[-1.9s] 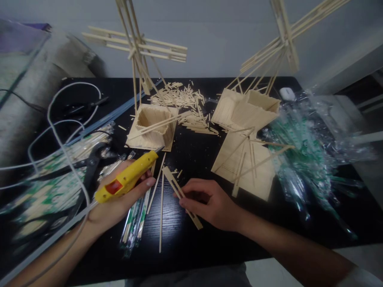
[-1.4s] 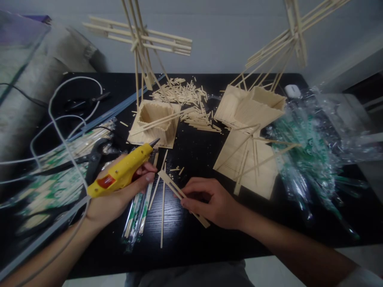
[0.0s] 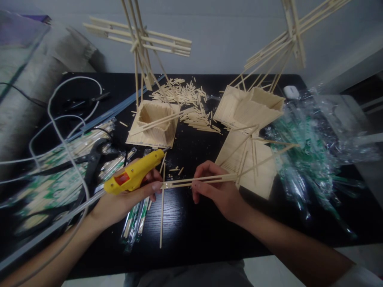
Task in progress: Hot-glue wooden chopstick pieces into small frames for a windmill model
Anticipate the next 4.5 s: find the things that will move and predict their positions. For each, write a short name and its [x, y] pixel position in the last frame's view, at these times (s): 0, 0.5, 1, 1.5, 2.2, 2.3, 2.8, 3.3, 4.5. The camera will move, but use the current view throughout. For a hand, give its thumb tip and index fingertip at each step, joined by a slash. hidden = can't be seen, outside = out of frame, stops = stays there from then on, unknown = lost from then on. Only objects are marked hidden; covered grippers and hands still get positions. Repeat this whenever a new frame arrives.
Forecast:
yellow hot glue gun: [135, 172] [136, 173] [136, 172] [136, 171] [133, 171] [133, 171] [129, 169] [124, 169] [145, 191]
narrow slotted chopstick frame: [198, 182] [201, 182] [202, 182] [193, 176] [193, 175] [193, 177] [197, 182] [195, 197] [190, 196]
left hand: [166, 185]/[150, 182] [167, 186]/[151, 184] [166, 185]/[149, 184] [161, 184]/[149, 184] [154, 181]/[151, 186] [154, 180]/[152, 185] [157, 180]/[145, 183] [156, 181]/[142, 181] [164, 195]/[159, 190]
right hand: [189, 184]/[198, 182] [189, 187]/[195, 182] [190, 188]/[193, 183] [195, 177]/[196, 176] [197, 176]/[197, 175] [197, 177]/[197, 176] [192, 189]/[193, 186] [191, 194]/[183, 191] [181, 198]/[188, 198]

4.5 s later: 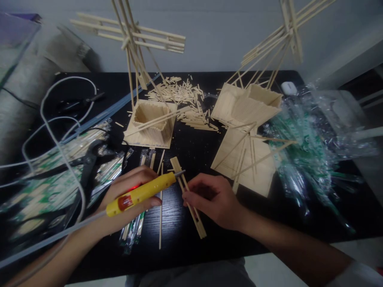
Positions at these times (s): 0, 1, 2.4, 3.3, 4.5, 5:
yellow hot glue gun: [142, 193] [142, 189] [115, 167] [114, 165] [79, 152] [80, 151]
narrow slotted chopstick frame: [188, 197] [188, 197] [189, 192] [185, 189] [147, 105] [147, 107]
left hand: [161, 196]/[157, 191] [159, 188]/[155, 188] [151, 171]/[132, 174] [144, 169]/[132, 172] [102, 148]/[108, 158] [102, 149]/[109, 157]
right hand: [178, 199]/[186, 198] [177, 199]/[186, 199] [178, 188]/[187, 189] [176, 185]/[185, 181] [138, 99]/[145, 103] [144, 114]/[148, 110]

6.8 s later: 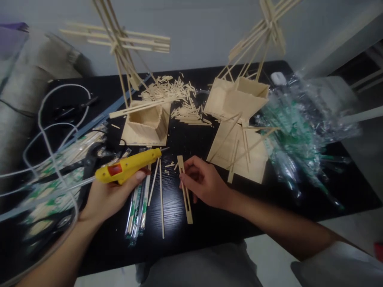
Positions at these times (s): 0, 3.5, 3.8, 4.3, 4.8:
yellow hot glue gun: [128, 166] hidden [134, 179] [135, 179] [139, 179]

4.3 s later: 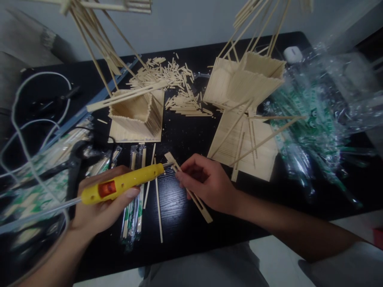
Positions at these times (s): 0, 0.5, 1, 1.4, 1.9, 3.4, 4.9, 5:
yellow hot glue gun: [123, 183] [126, 185] [128, 186] [129, 191] [127, 189] [126, 188] [127, 186] [131, 187]
left hand: [137, 183]/[132, 191] [142, 184]/[142, 185] [141, 186]/[145, 184] [140, 189]/[144, 184] [141, 189]/[143, 182] [140, 189]/[144, 186] [143, 189]/[144, 184] [143, 189]/[144, 185]
right hand: [171, 181]/[182, 178] [169, 180]/[181, 176] [170, 182]/[181, 175] [170, 187]/[181, 176] [170, 186]/[181, 179] [168, 190]/[181, 181] [170, 182]/[183, 179] [169, 183]/[183, 179]

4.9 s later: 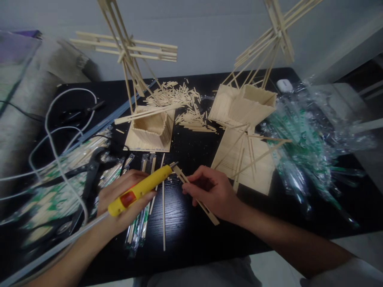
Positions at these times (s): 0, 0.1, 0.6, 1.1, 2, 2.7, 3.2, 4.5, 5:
yellow hot glue gun: [141, 190] [144, 191] [144, 192] [146, 194] [141, 191] [135, 184] [146, 194] stops
narrow slotted chopstick frame: [195, 194] [196, 195] [189, 184] [190, 184] [198, 194] [197, 193] stops
left hand: [154, 194]/[155, 189] [153, 194]/[155, 190] [156, 193]/[157, 192] [156, 194]/[157, 191] [154, 192]/[154, 189] [147, 186]/[147, 189] [156, 193]/[156, 194] [154, 196]/[156, 192] [153, 193]/[157, 191]
right hand: [179, 188]/[189, 187] [179, 189]/[190, 187] [182, 186]/[186, 189] [181, 186]/[186, 189] [183, 181]/[188, 184] [183, 180]/[189, 185] [182, 182]/[189, 184] [181, 185]/[189, 185] [180, 188]/[189, 186]

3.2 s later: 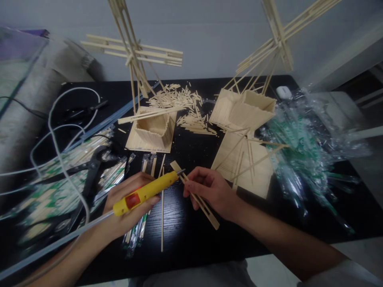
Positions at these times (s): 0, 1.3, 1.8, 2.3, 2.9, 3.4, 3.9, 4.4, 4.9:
yellow hot glue gun: [146, 193] [144, 194] [144, 193] [148, 194] [150, 194] [148, 192] [145, 192] [147, 197] [138, 192]
narrow slotted chopstick frame: [194, 195] [194, 194] [194, 194] [189, 186] [189, 181] [189, 180] [192, 182] [194, 188] [194, 189]
left hand: [156, 193]/[156, 193] [154, 195]/[156, 191] [153, 192]/[157, 191] [155, 191]/[158, 191] [156, 193]/[158, 191] [157, 194]/[159, 193] [154, 191]/[155, 188] [155, 197]/[157, 190] [149, 190]/[152, 187]

